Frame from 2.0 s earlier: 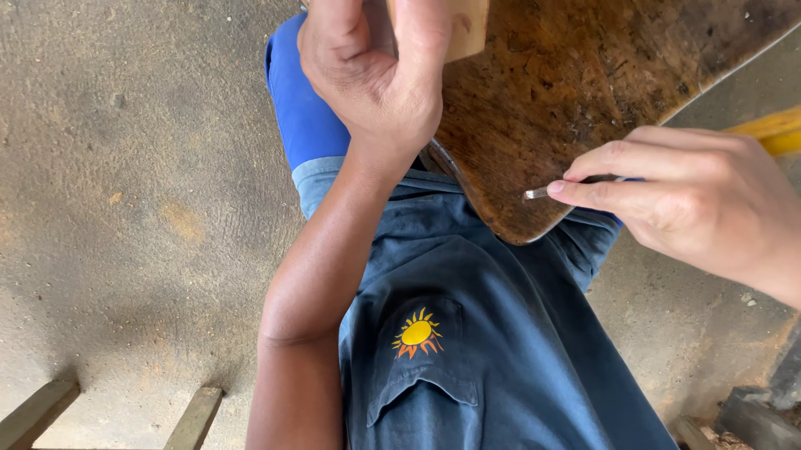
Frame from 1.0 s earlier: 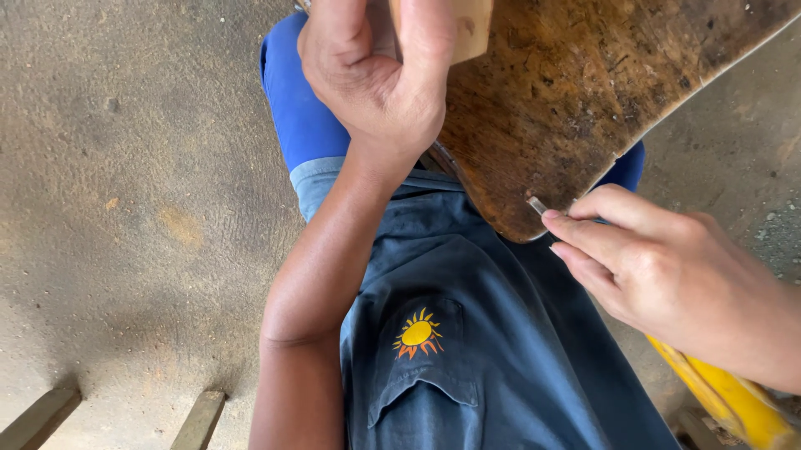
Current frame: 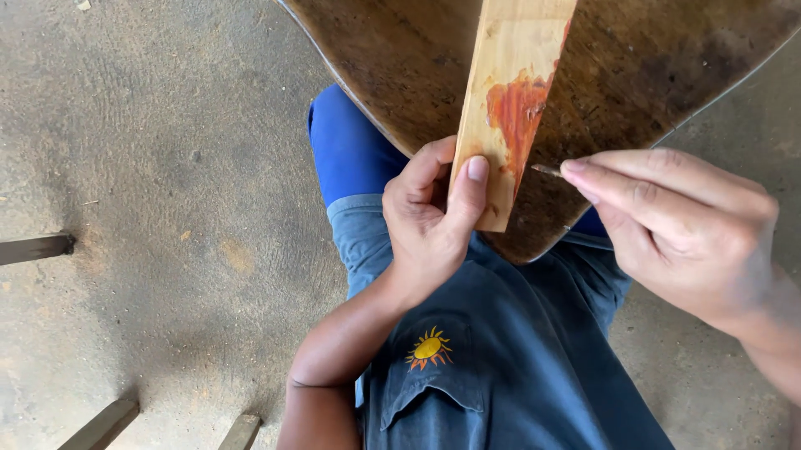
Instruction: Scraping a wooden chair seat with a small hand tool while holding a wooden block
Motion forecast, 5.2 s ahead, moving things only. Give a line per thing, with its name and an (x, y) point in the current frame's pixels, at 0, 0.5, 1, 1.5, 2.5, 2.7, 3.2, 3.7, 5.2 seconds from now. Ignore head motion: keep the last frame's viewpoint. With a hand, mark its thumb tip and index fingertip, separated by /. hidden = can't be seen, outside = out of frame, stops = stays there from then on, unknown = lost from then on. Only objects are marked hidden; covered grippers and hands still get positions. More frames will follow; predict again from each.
light wooden block with red stain: (513, 94) (481, 97) (452, 114) (456, 114) (469, 116) (460, 120) (424, 68) (468, 101) outside
yellow-handled chisel: (576, 179) (575, 209) (652, 208) (656, 199) (635, 342) (648, 351) (650, 176) hidden (642, 220)
left hand: (478, 170)/(483, 150) (459, 147)/(462, 124) (430, 141)/(434, 118) (437, 143)/(440, 119) (449, 145)/(451, 120) (441, 147)/(444, 123) (402, 160)/(412, 145) (417, 201)/(422, 186) outside
right hand: (588, 180)/(573, 167) (585, 216)/(553, 201) (576, 225)/(535, 220) (572, 221)/(534, 220) (557, 276)/(533, 246) (562, 285)/(539, 255) (621, 127)/(609, 91) unknown

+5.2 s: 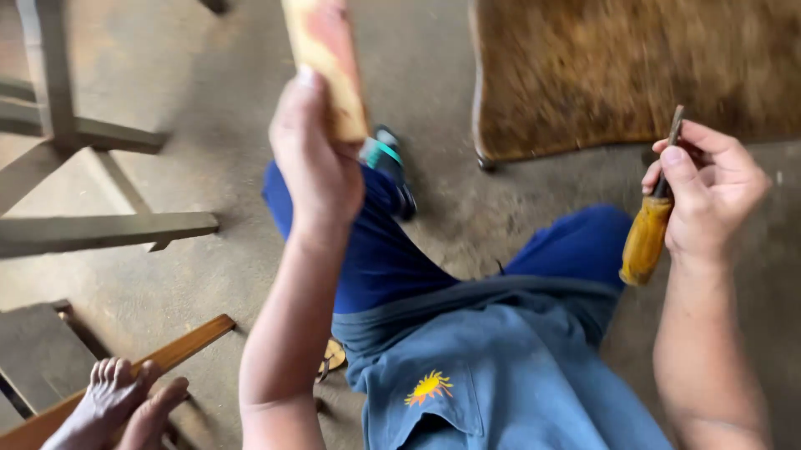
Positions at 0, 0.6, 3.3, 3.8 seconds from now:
light wooden block with red stain: (325, 50) outside outside outside
yellow-handled chisel: (653, 212) (643, 207) hidden (775, 212)
dark wooden chair: (638, 63) (638, 63) hidden outside
left hand: (306, 78)/(331, 81) outside outside outside
right hand: (673, 154)/(682, 130) (645, 188)/(662, 163) unknown

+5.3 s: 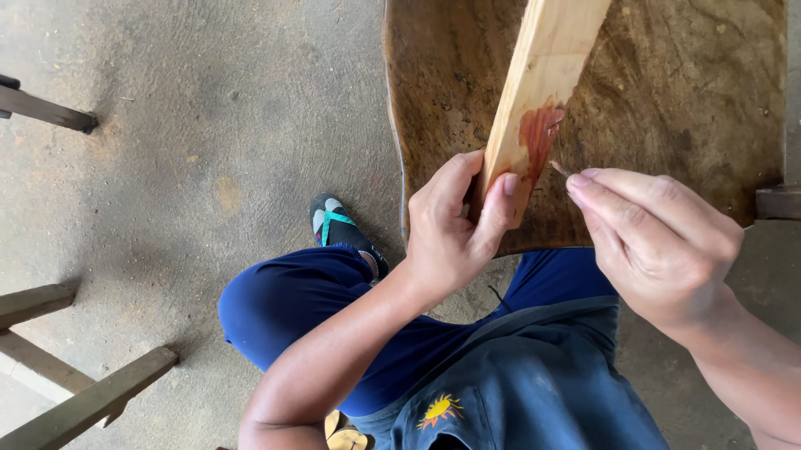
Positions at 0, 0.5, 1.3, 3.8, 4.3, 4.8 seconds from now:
light wooden block with red stain: (541, 94) (537, 106) (548, 98) (465, 124) (469, 114) (446, 117)
yellow-handled chisel: (588, 188) (701, 222) (574, 198) (596, 292) (624, 240) (583, 121)
left hand: (507, 180)/(495, 161) (500, 174)/(500, 173) (513, 180)/(499, 159) (410, 78)/(407, 61) (425, 104)/(421, 88) (420, 107)/(415, 96)
right hand: (580, 183)/(578, 179) (586, 181)/(564, 185) (574, 209)/(562, 187) (527, 237)/(497, 209) (558, 197)/(534, 172) (537, 175)/(496, 185)

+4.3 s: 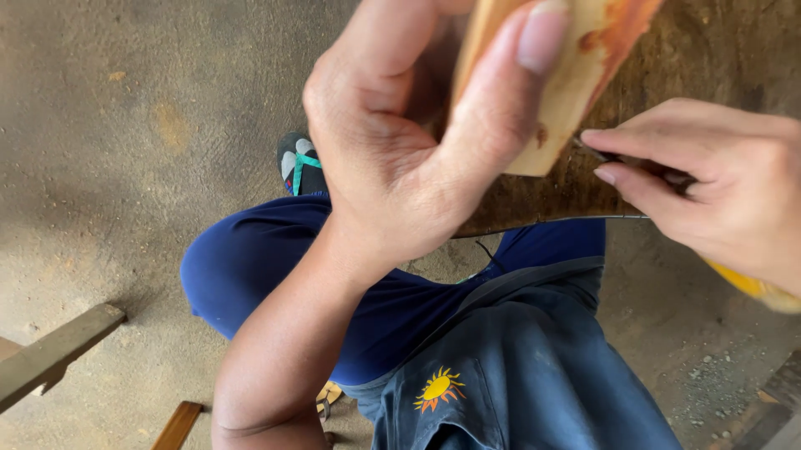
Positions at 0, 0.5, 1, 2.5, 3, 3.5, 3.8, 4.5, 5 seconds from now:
light wooden block with red stain: (588, 56) (541, 60) (535, 64) outside (600, 13) (608, 22) (608, 24) (598, 29) (601, 27)
yellow-handled chisel: (701, 238) (666, 69) (652, 58) (719, 202) (704, 213) (734, 154) (727, 153) (654, 274) (689, 294)
left hand: (505, 31)/outside (495, 36)/(487, 12) (489, 49)/(478, 27) (560, 74)/(540, 46) (564, 77)/(550, 38) (581, 76)/(565, 28) (581, 77)/(566, 33) (574, 81)/(559, 40) (577, 80)/(566, 34)
right hand: (613, 173)/(588, 138) (583, 139)/(529, 151) (575, 139)/(520, 152) (650, 140)/(649, 91) (629, 150)/(620, 111) (615, 158)/(576, 156) (609, 168)/(576, 160) (583, 199)/(566, 166) (595, 210)/(576, 178)

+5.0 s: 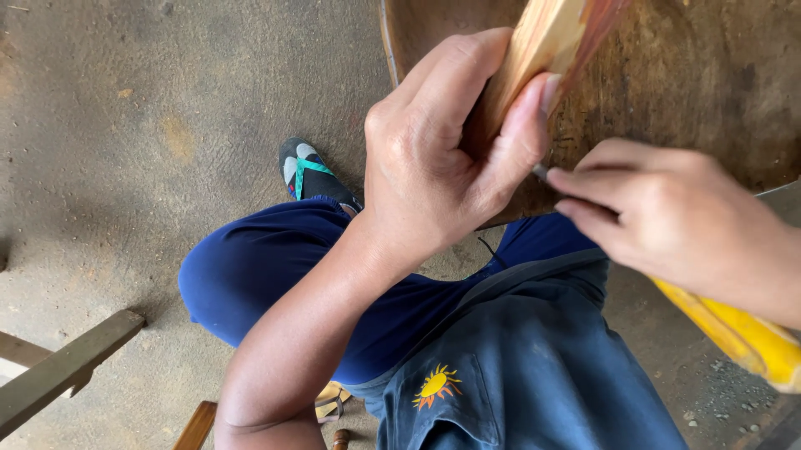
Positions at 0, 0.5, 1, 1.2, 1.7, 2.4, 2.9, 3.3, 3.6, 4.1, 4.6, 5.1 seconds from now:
light wooden block with red stain: (557, 40) (588, 11) (551, 29) (546, 32) (548, 36) (566, 43) (565, 43) (566, 39) (606, 32) (618, 32) (571, 8) (542, 32)
yellow-handled chisel: (676, 285) (703, 200) (631, 125) (712, 111) (694, 86) (629, 273) (629, 285) (673, 229) (670, 179) (693, 214) (699, 243) (669, 192)
left hand: (540, 89)/(525, 48) (541, 92)/(526, 62) (529, 80)/(513, 47) (532, 80)/(511, 41) (535, 84)/(510, 43) (551, 90)/(529, 49) (550, 89)/(527, 46) (552, 86)/(528, 45) (545, 101)/(548, 96) (556, 126)/(547, 98) (537, 88)/(521, 55) (532, 75)/(507, 24)
right hand: (581, 206)/(562, 176) (639, 108)/(656, 54) (608, 136)/(594, 107) (609, 145)/(563, 152) (602, 153)/(553, 151) (566, 203)/(554, 182) (562, 214)/(548, 189) (613, 171)/(602, 132) (640, 137)/(669, 95) (649, 153)/(660, 114) (642, 177)/(627, 143) (600, 184)/(568, 174)

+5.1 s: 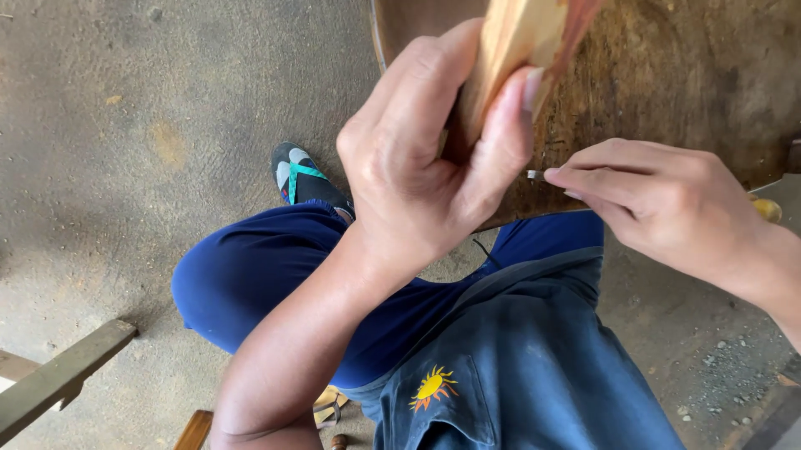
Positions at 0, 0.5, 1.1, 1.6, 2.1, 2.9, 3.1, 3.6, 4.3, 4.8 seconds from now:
light wooden block with red stain: (532, 37) (545, 44) (569, 52) (560, 52) (530, 53) (529, 51) (533, 48) (539, 56) (500, 79) (527, 92)
yellow-handled chisel: (657, 194) (678, 190) (634, 282) (627, 301) (675, 113) (665, 148) (639, 277) (641, 301) (610, 351) (666, 328)
left hand: (523, 79)/(499, 29) (534, 89)/(507, 40) (552, 95)/(526, 46) (552, 98)/(519, 48) (524, 92)/(502, 44) (522, 90)/(500, 46) (524, 91)/(504, 43) (529, 96)/(509, 49) (475, 116)/(462, 82) (495, 159)/(488, 131)
right hand: (591, 186)/(559, 176) (583, 186)/(549, 176) (570, 202)/(566, 189) (554, 227)/(542, 210) (583, 167)/(548, 164) (604, 164)/(558, 151) (568, 199)/(546, 172) (554, 230)/(532, 202) (575, 306)/(570, 276) (635, 294)/(646, 266)

